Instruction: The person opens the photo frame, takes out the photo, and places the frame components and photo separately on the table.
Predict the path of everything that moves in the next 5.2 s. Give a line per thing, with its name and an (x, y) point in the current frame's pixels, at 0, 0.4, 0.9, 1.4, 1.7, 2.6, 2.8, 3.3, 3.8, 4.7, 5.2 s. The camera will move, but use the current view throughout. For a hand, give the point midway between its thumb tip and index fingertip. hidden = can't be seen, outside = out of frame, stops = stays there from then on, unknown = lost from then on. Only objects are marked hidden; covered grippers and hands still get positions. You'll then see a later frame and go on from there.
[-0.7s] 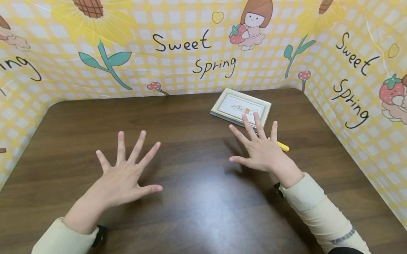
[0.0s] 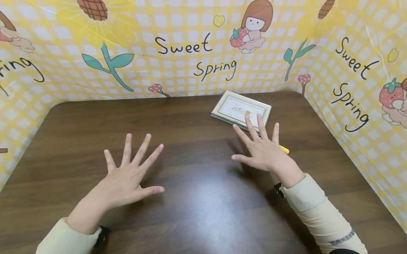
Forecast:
photo frame: (241, 111) (241, 111) (241, 111) (241, 111) (241, 111) (241, 111) (241, 111) (240, 113) (238, 114) (226, 114) (219, 117)
left hand: (158, 166) (165, 161) (179, 148) (192, 125) (201, 117) (199, 104) (200, 106) (203, 109) (204, 110) (192, 112) (184, 111)
right hand: (226, 140) (232, 132) (241, 115) (249, 104) (251, 102) (258, 102) (261, 104) (261, 109) (258, 110) (247, 113) (242, 118)

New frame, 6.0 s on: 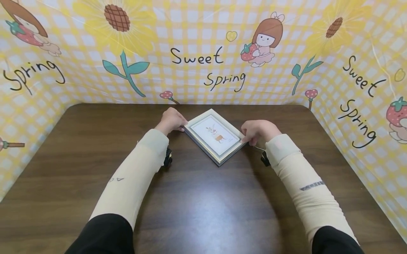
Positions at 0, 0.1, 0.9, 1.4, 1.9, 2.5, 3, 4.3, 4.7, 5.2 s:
photo frame: (215, 135) (213, 137) (208, 148) (213, 151) (215, 153) (214, 153) (214, 153) (215, 152) stops
left hand: (180, 123) (179, 124) (177, 127) (185, 127) (190, 125) (184, 142) (185, 155) (186, 158) stops
right hand: (238, 139) (236, 141) (230, 162) (232, 172) (234, 174) (236, 137) (228, 139) (228, 143) (231, 139) (229, 137)

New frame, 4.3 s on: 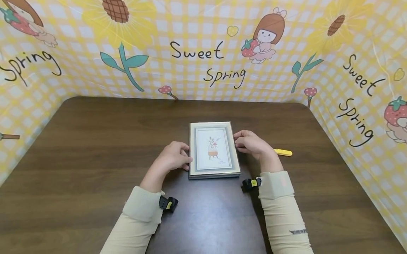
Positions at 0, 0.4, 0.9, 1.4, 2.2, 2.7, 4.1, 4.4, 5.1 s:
photo frame: (213, 149) (214, 149) (216, 147) (218, 145) (221, 143) (222, 141) (220, 139) (218, 139) (210, 139)
left hand: (185, 154) (186, 154) (187, 154) (189, 155) (194, 151) (207, 137) (218, 142) (216, 141) (203, 139)
right hand: (227, 140) (229, 136) (228, 134) (230, 130) (230, 125) (230, 123) (224, 118) (222, 119) (224, 123)

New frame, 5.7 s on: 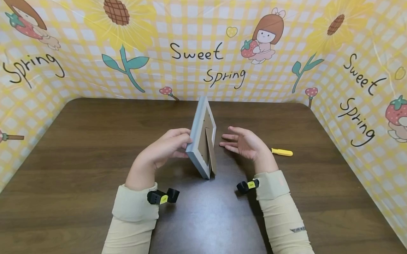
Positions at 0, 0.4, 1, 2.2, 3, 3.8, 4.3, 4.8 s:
photo frame: (203, 138) (203, 137) (202, 139) (202, 147) (203, 146) (206, 148) stops
left hand: (188, 140) (183, 141) (179, 142) (174, 149) (176, 150) (178, 150) (181, 157) (181, 157)
right hand: (223, 128) (222, 129) (218, 133) (213, 142) (213, 143) (217, 141) unknown

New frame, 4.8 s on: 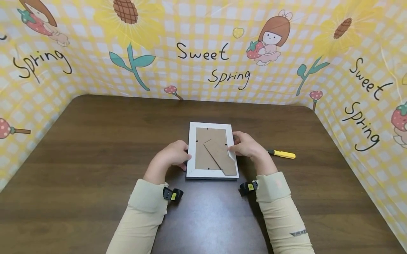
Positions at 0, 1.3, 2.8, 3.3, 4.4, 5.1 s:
yellow-handled screwdriver: (276, 153) (275, 152) (279, 134) (264, 136) (221, 133) (218, 135)
left hand: (184, 156) (184, 149) (184, 146) stops
right hand: (223, 140) (282, 150) (283, 119) (280, 123) (235, 121) (231, 124)

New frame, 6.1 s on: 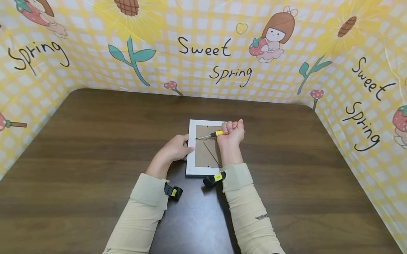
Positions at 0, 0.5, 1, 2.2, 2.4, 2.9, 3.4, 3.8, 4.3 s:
yellow-handled screwdriver: (218, 133) (217, 133) (216, 132) (205, 130) (202, 130) (216, 131) (221, 125) (229, 108) (225, 115)
left hand: (185, 141) (185, 142) (185, 141) (186, 146) (186, 145) (185, 142) (184, 143) (179, 155) (179, 157)
right hand: (232, 123) (230, 124) (228, 121) (197, 110) (208, 111) (227, 119) (231, 107) (215, 90) (212, 116)

